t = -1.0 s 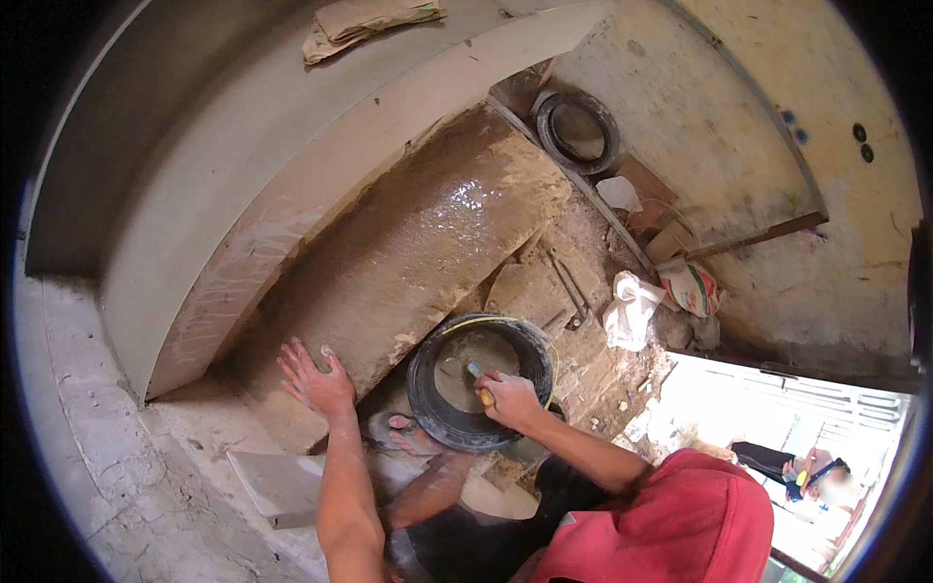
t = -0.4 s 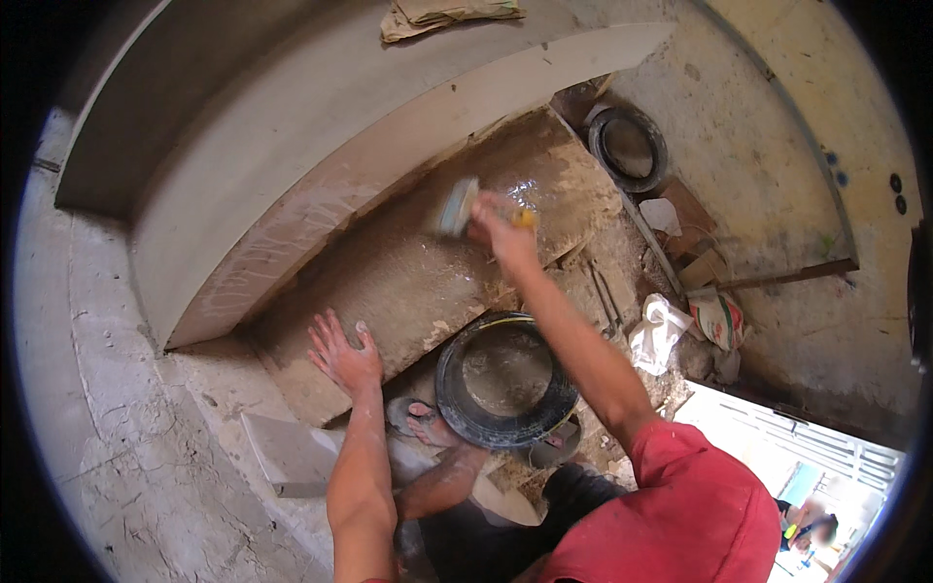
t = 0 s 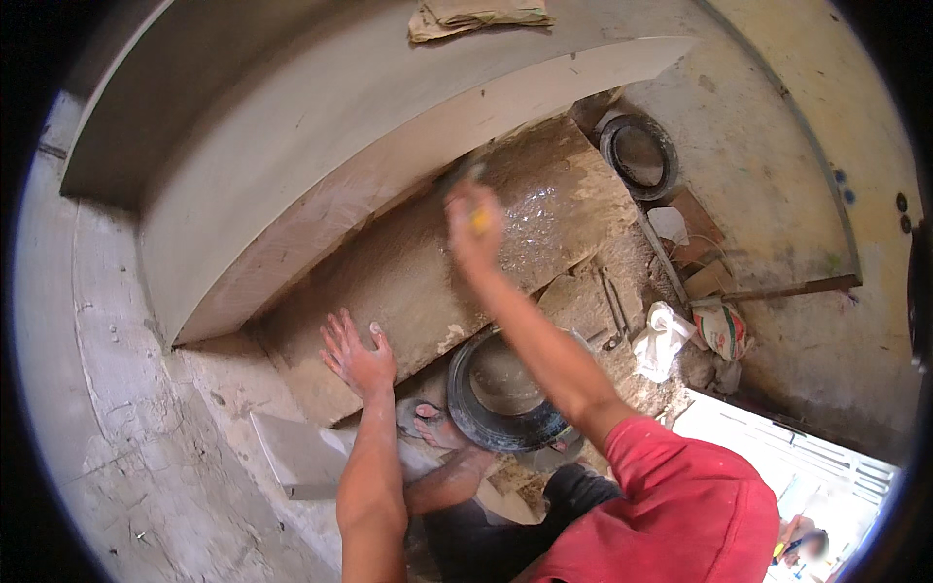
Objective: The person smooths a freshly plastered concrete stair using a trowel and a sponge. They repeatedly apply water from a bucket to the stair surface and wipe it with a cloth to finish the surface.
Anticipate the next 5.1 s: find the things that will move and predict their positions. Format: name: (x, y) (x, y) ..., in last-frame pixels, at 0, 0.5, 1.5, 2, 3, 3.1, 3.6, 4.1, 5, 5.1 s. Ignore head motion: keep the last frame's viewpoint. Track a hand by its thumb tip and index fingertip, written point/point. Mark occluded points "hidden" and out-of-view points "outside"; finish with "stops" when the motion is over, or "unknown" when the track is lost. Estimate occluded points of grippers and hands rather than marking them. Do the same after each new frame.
yellow-handled brush: (472, 192) (586, 170) (483, 364) stops
pointed metal trowel: hidden hidden hidden (617, 299) (472, 309) (543, 258) (578, 179) (639, 196) (566, 301) (566, 301)
right hand: (461, 199)/(467, 190) (581, 160)/(581, 159) (585, 283)/(578, 277) (638, 317)/(641, 303) (517, 332)/(537, 328) (569, 283)/(589, 288) (594, 198)/(609, 209) (652, 229)/(664, 235) (502, 380)/(501, 361) (504, 387)/(502, 367)

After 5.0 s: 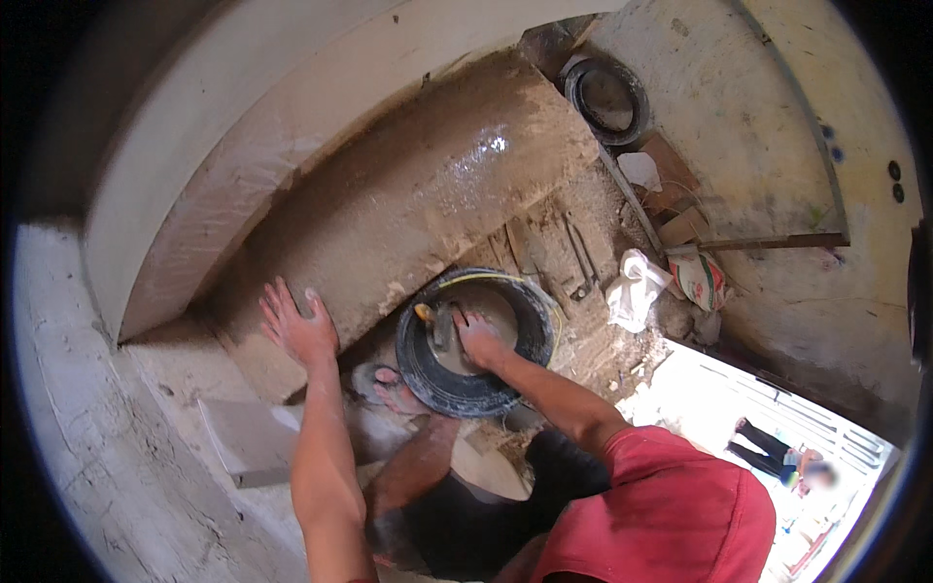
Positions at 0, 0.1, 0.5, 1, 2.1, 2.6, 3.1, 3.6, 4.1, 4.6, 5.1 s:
yellow-handled brush: (437, 322) (438, 326) (427, 335) (443, 354) (427, 216) (541, 103) (472, 339) (541, 179) (514, 82) (618, 133) (473, 344)
right hand: (462, 337)/(459, 318) (466, 345)/(463, 324) (453, 339)/(446, 314) (459, 355)/(450, 339) (454, 213)/(457, 183) (551, 110)/(556, 100) (473, 346)/(466, 318) (516, 192)/(518, 172) (505, 104)/(515, 93) (584, 141)/(596, 152) (475, 356)/(471, 332)

